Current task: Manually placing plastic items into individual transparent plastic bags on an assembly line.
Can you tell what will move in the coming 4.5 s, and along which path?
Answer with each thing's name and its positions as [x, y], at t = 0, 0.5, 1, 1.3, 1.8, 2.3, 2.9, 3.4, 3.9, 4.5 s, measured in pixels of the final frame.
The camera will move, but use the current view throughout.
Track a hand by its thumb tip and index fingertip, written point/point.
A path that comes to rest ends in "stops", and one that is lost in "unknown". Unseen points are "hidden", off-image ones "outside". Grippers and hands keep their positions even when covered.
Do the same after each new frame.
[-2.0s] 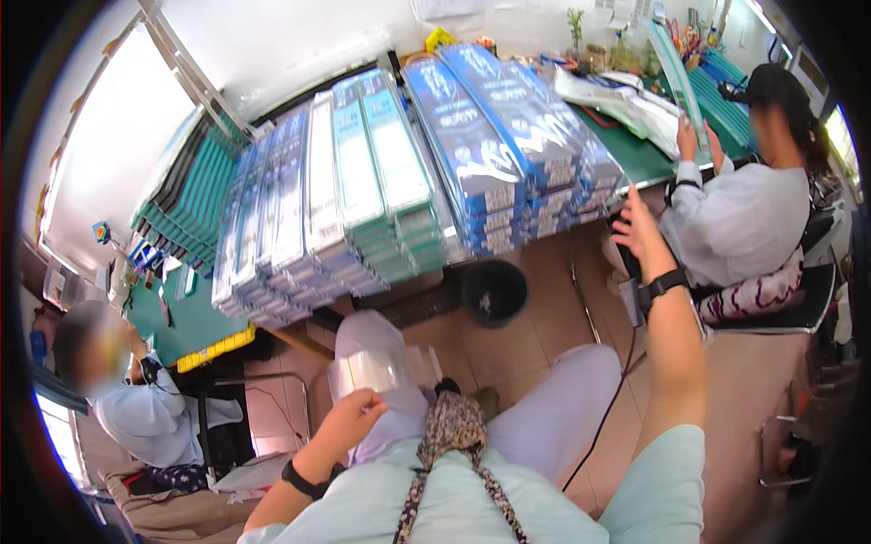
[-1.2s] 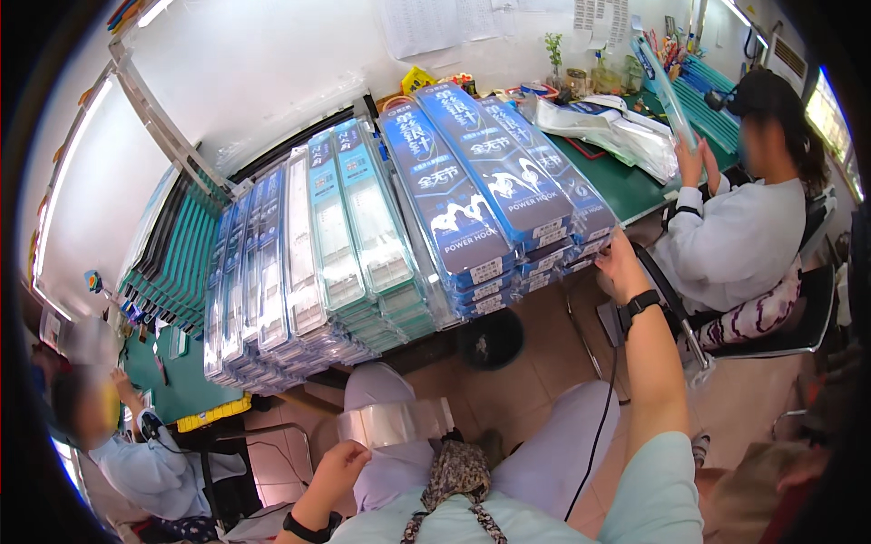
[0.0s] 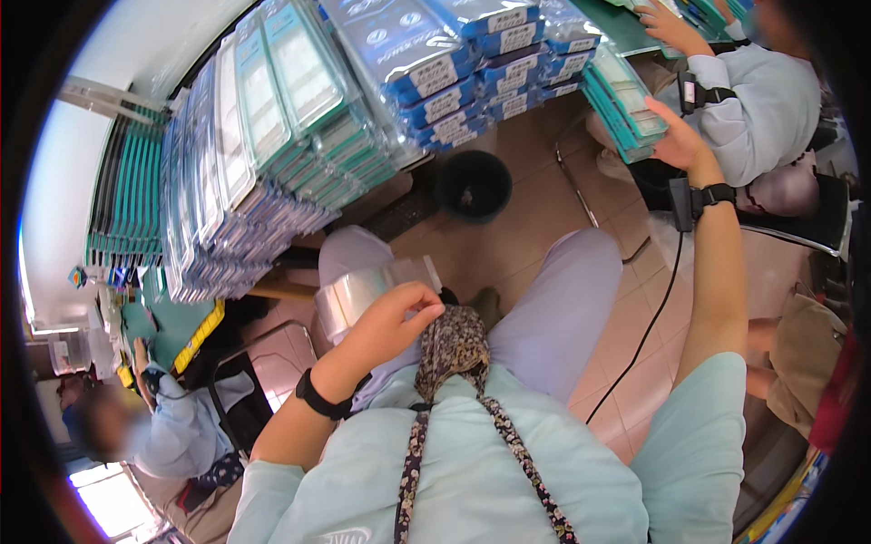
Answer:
stack of long teal plastic cases: [621, 98] [632, 121] [644, 175] [648, 223] [708, 358] [619, 412] [464, 375] [458, 338] [456, 346] [481, 346]
left hand: [439, 312]/[435, 307] [505, 286]/[502, 282] [664, 214]/[644, 217] [644, 320]/[630, 272] [586, 468]/[615, 325] [471, 437]/[464, 372] [387, 413]/[421, 341] [380, 364]/[401, 333] [368, 374]/[390, 335] [394, 402]/[409, 323]
right hand: [650, 99]/[623, 104] [671, 141]/[648, 140] [685, 273]/[665, 245] [635, 380]/[647, 323] unknown

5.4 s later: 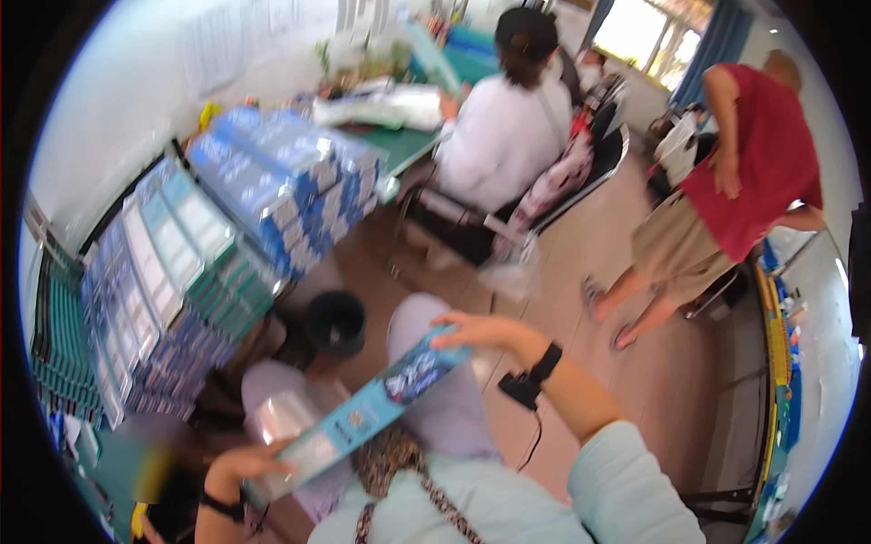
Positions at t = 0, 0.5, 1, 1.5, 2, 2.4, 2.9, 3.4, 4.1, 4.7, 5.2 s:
stack of long teal plastic cases: [361, 419] [375, 401] [360, 410] [351, 415] [360, 401] stops
clear plastic bag: hidden hidden hidden hidden [306, 385] [305, 382] [315, 370] [313, 362] [362, 295] [318, 341] [278, 356]
left hand: [294, 472]/[302, 445] [315, 446]/[318, 424] [306, 457]/[304, 422] [283, 419]/[278, 399] [288, 401]/[278, 377] [315, 391]/[300, 376] [318, 386]/[303, 374] [304, 404]/[281, 384] [288, 415]/[272, 380] [311, 409]/[326, 367] [315, 397]/[322, 387]
right hand: [435, 347]/[434, 327] [414, 396]/[380, 374] [400, 425]/[366, 380] [338, 416]/[344, 392] [340, 402]/[342, 374] [329, 392]/[326, 358] [331, 378]/[326, 364] [335, 345]/[339, 341] [399, 302]/[395, 295] [347, 423]/[342, 419] [341, 374]/[340, 328]

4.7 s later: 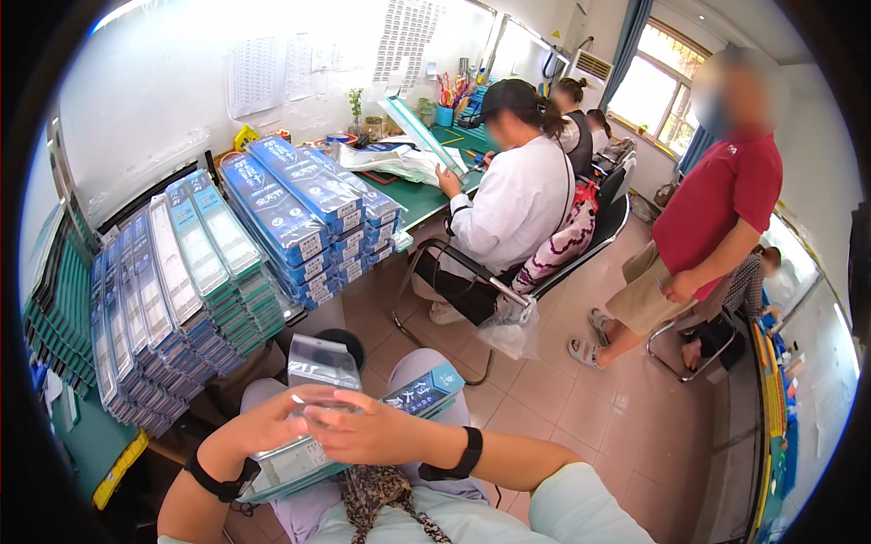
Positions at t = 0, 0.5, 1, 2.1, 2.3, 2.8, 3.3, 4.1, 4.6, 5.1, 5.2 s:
clear plastic bag: [324, 370] [287, 375] [331, 407] [303, 397] [288, 405] [249, 422] [285, 413] [323, 414] [331, 413] [333, 385] [316, 388]
left hand: [311, 427]/[328, 395] [316, 418]/[323, 410] [336, 436]/[343, 421] [289, 422]/[275, 388] [248, 414]/[254, 396] [141, 413]/[130, 385] [160, 406]/[147, 391] [313, 443]/[313, 438] [339, 421]/[329, 407] [323, 420]/[323, 406] [304, 409]/[303, 402]
right hand: [340, 449]/[337, 445] [343, 400]/[347, 360] [359, 396]/[340, 385] [314, 449]/[297, 413] [320, 414]/[327, 354] [379, 422]/[375, 412] [410, 392]/[385, 360] [359, 429]/[333, 410] [346, 432]/[335, 414] [342, 426]/[334, 400] [350, 438]/[336, 383]

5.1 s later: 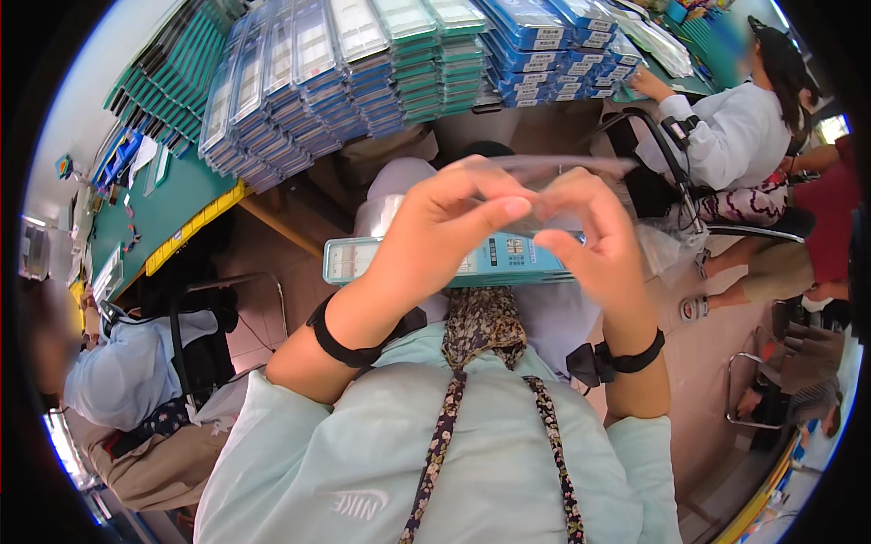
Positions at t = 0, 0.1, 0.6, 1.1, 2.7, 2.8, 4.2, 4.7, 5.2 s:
long teal plastic case: hidden hidden [496, 254] [539, 256] [800, 397] [800, 404] hidden [689, 247] [665, 235]
clear plastic bag: [551, 184] [522, 177] [455, 168] [369, 132] [568, 189] [571, 193] [583, 245] [567, 178] [551, 220]
left hand: [518, 219]/[527, 202] [499, 196]/[502, 187] [434, 157]/[433, 159] [321, 110]/[332, 113] [545, 239]/[556, 223] [540, 227]/[563, 217] [584, 246]/[574, 233] [579, 250]/[590, 203] [569, 253]/[578, 211]
right hand: [531, 238]/[538, 202] [525, 257]/[543, 184] [519, 283]/[521, 232] [609, 289]/[602, 240] [804, 453]/[825, 362] [804, 463]/[830, 375] unknown

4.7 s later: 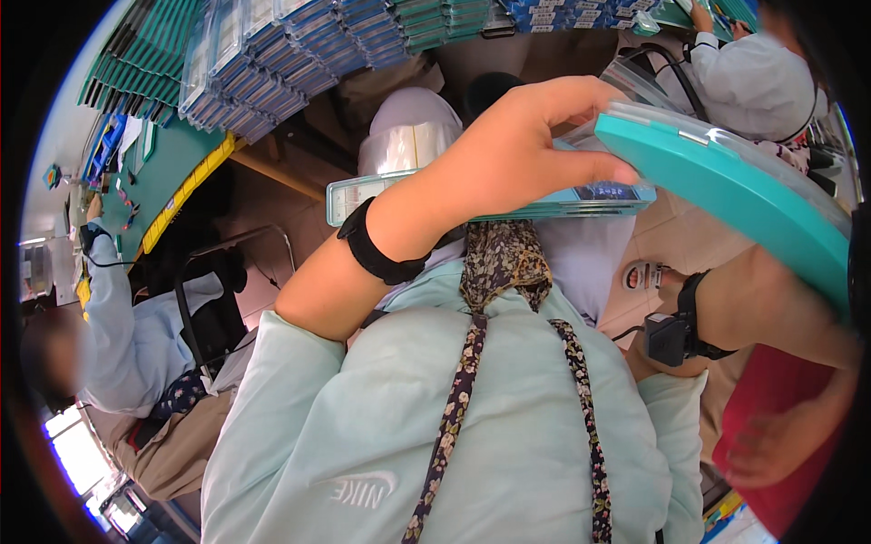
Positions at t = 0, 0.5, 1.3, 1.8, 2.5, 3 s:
long teal plastic case: [749, 197] [731, 180] [725, 212] [781, 279] hidden [685, 212]
clear plastic bag: [612, 102] [591, 150] [413, 104] [631, 130] hidden [628, 203]
left hand: [628, 186]/[639, 132] [611, 188]/[623, 141] [617, 236]/[579, 133] [620, 232]/[591, 125] unknown

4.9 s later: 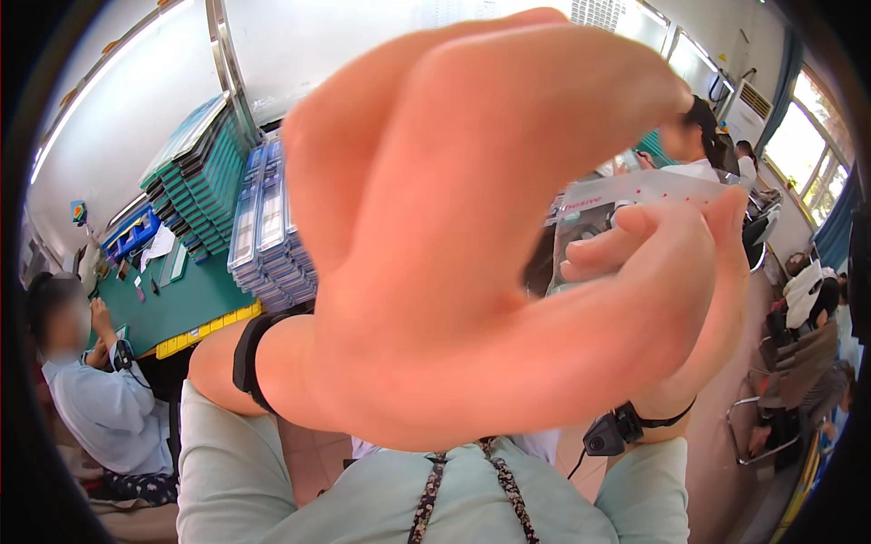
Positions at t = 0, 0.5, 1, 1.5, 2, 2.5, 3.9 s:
long teal plastic case: [578, 258] [580, 326] [578, 366] [627, 319] [604, 335] [592, 371] [564, 344]
clear plastic bag: [626, 204] [645, 238] [590, 344] [624, 303] [604, 317] [581, 393] [563, 328]
left hand: [607, 379]/[619, 143] [380, 194]/outside unknown
right hand: [738, 203]/[625, 219] [649, 286]/[631, 211] [696, 254]/[655, 203] [735, 223]/[690, 195] [674, 348]/[648, 250] [606, 380]/[625, 337] [652, 365]/[617, 354]

